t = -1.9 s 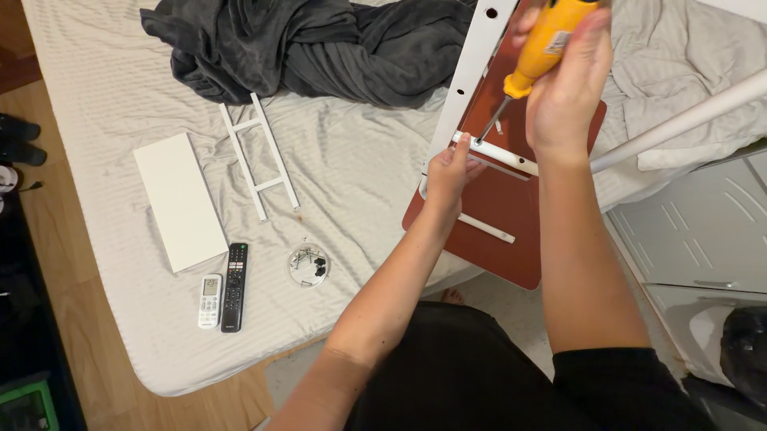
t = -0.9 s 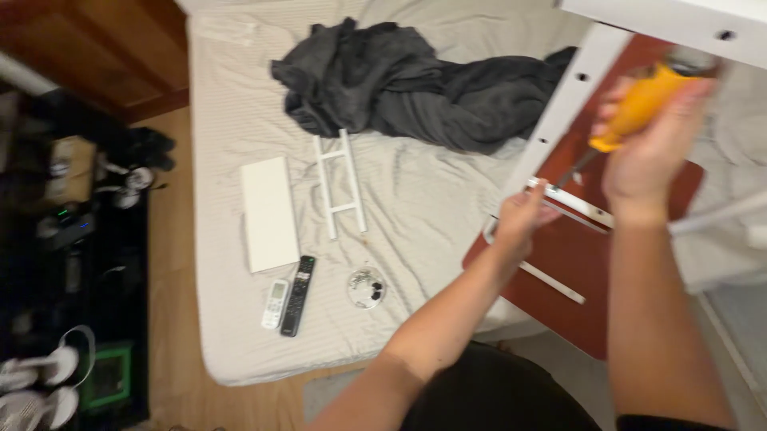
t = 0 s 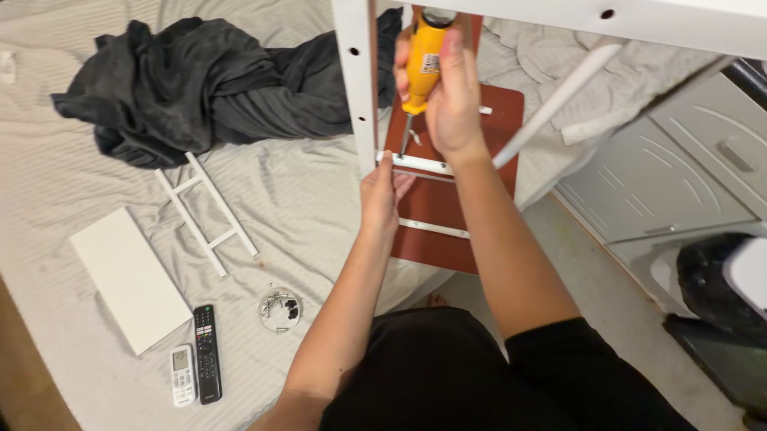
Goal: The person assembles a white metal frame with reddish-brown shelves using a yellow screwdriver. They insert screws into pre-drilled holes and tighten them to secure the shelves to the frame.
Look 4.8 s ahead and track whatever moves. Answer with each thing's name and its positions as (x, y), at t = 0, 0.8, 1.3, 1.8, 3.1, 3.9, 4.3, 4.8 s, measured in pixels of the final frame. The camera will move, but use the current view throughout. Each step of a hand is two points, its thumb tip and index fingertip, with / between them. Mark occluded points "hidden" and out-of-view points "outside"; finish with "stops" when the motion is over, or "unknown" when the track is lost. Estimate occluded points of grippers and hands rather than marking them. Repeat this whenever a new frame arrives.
yellow screwdriver: (422, 72) (401, 94) (427, 96) (427, 86) (395, 98) (416, 94) (413, 96) (422, 85)
narrow reddish-brown shelf board: (419, 102) (420, 115) (430, 118) (422, 117) (426, 97) stops
right hand: (454, 37)/(411, 38) (424, 55)/(396, 64) (459, 62)/(428, 70) (464, 32)/(433, 54) (382, 117)/(415, 49) (404, 95)/(418, 40) (380, 92)/(419, 38) (399, 81)/(444, 28)

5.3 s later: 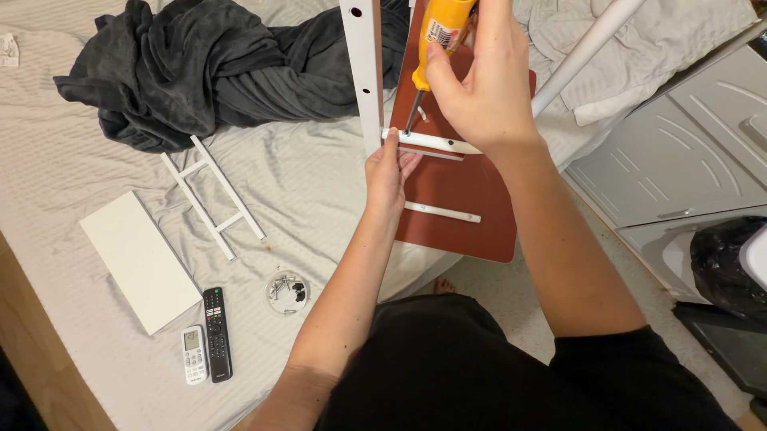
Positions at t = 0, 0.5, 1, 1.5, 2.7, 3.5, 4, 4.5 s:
yellow screwdriver: (435, 48) (438, 51) (411, 65) (405, 53) (427, 62) (435, 56) (415, 59) (425, 59)
right hand: (422, 38)/outside (436, 42)/outside (375, 72)/(424, 8) (384, 61)/outside (395, 45)/outside (425, 34)/outside (395, 55)/(413, 2) (422, 50)/(420, 8)

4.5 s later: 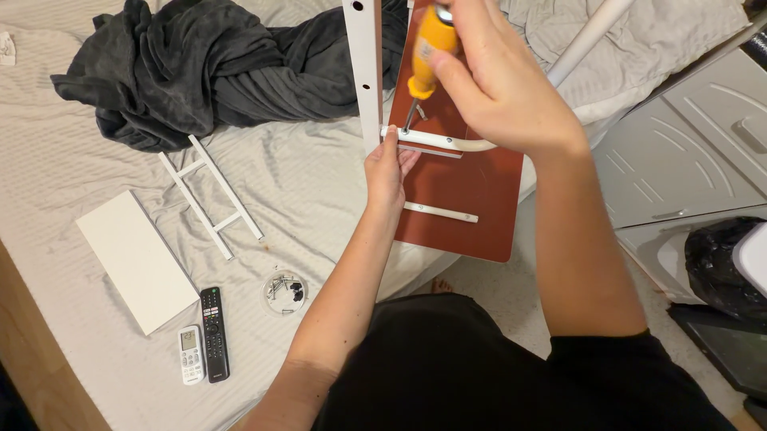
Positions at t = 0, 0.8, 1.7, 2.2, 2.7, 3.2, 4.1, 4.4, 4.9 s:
yellow screwdriver: (427, 60) (422, 64) (421, 68) (428, 51) (420, 56) (429, 60) (437, 58) (441, 53) (429, 47)
narrow reddish-brown shelf board: (441, 72) (439, 68) (439, 69) (440, 64) (440, 63) (440, 63) (434, 65) (439, 74) (424, 75)
right hand: (423, 51)/(421, 9) (408, 67)/(428, 4) (411, 66)/(422, 15) (407, 49)/outside (395, 52)/(424, 18) (410, 53)/(423, 18) (395, 26)/(428, 11) (418, 20)/outside (414, 14)/outside

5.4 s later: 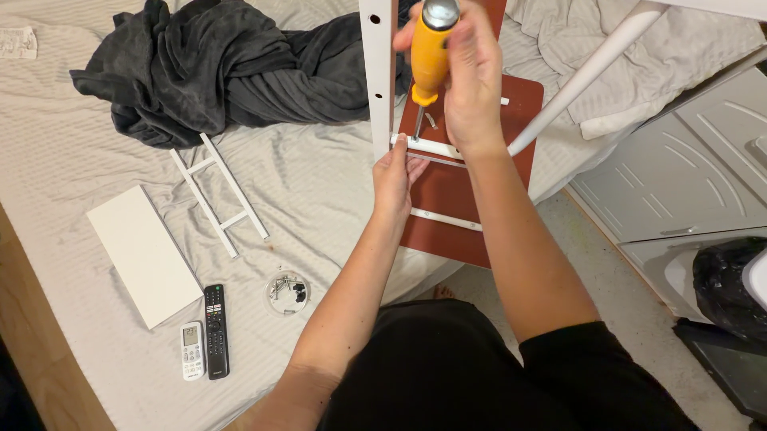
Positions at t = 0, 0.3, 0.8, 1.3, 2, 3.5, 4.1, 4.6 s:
yellow screwdriver: (429, 62) (452, 65) (464, 83) (454, 60) (453, 66) (441, 62) (446, 72) (441, 63)
narrow reddish-brown shelf board: (439, 81) (440, 83) (445, 70) (443, 85) (439, 86) (442, 84) (450, 82) (457, 79)
right hand: (464, 31)/(431, 17) (448, 64)/(448, 23) (440, 88)/(486, 49) (516, 22)/(453, 28) (481, 38)/(465, 12) (404, 51)/(448, 3) (416, 72)/(464, 12) (425, 71)/(477, 11)

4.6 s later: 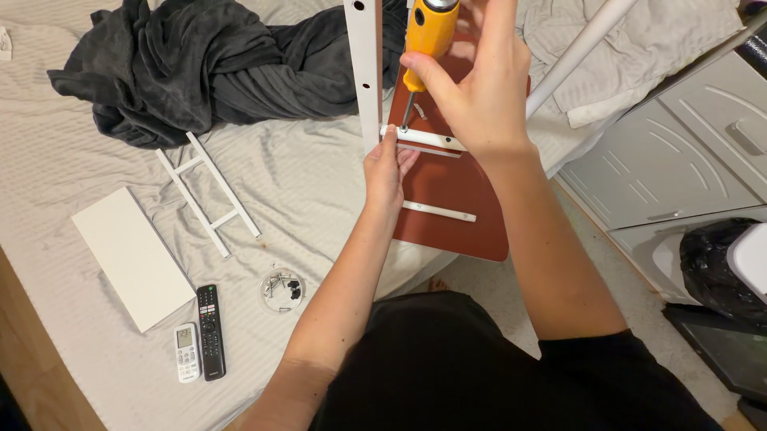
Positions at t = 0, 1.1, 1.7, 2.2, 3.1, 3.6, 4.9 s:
yellow screwdriver: (424, 48) (476, 70) (475, 77) (479, 88) (479, 125) (411, 132) (543, 169)
narrow reddish-brown shelf board: (443, 66) (440, 59) (438, 61) (433, 83) (435, 77) (440, 56) (443, 51)
silver screw: (404, 129) (404, 129) (404, 129) (404, 129) (404, 129) hidden (495, 128)
left hand: (390, 127)/(405, 138) (390, 129)/(405, 137) (377, 132)/(405, 137) (380, 166)/(394, 158) (380, 166)/(393, 161) (389, 158)/(398, 155) (400, 131)/(406, 131)
right hand: (408, 56)/outside (475, 26)/(507, 8) (480, 26)/(506, 15) (480, 38)/(501, 28) (451, 89)/(469, 79) (399, 138)/(410, 128) (506, 128)/(505, 130)

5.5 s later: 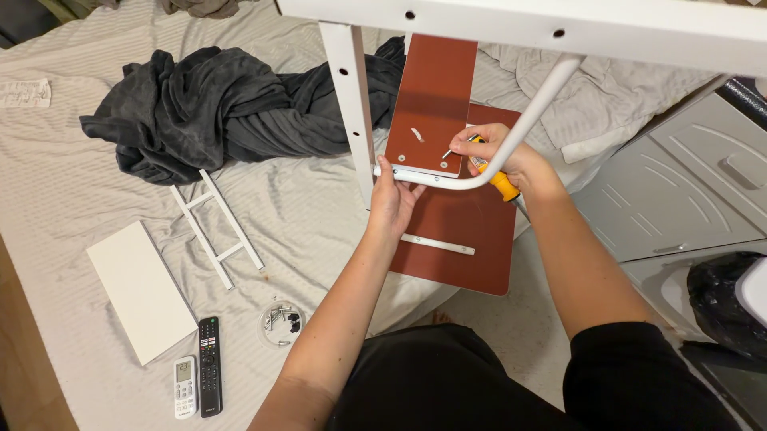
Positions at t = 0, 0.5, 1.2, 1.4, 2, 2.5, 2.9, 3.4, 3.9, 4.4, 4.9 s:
yellow screwdriver: (502, 184) (506, 184) (506, 197) (507, 196) (507, 197) (541, 230) (473, 258) (419, 240) (378, 241) (327, 283) (318, 299)
narrow reddish-brown shelf board: (436, 86) (435, 93) (438, 101) (438, 96) (435, 106) (436, 102) (451, 119) stops
silver screw: (447, 153) (449, 163) (456, 168) (458, 158) (457, 172) (516, 180) (431, 221) (366, 238) (331, 295) hidden hidden
left hand: (379, 156)/(403, 147) (392, 151)/(406, 146) (402, 166)/(412, 162) (394, 166)/(409, 160) (399, 167)/(409, 159) (400, 177)/(410, 180) (416, 222)/(425, 213) (354, 244)/(357, 241) (322, 295)/(323, 291) (293, 313)/(292, 308) (286, 340)/(287, 339)
right hand: (454, 147)/(455, 149) (455, 156)/(454, 157) (462, 163)/(462, 164) (465, 149)/(465, 152) (461, 162)/(462, 165) (525, 183)/(523, 179) (443, 234)/(442, 225) (398, 219)/(398, 190) (374, 237)/(379, 212) (319, 271)/(338, 248) (313, 290)/(318, 278)

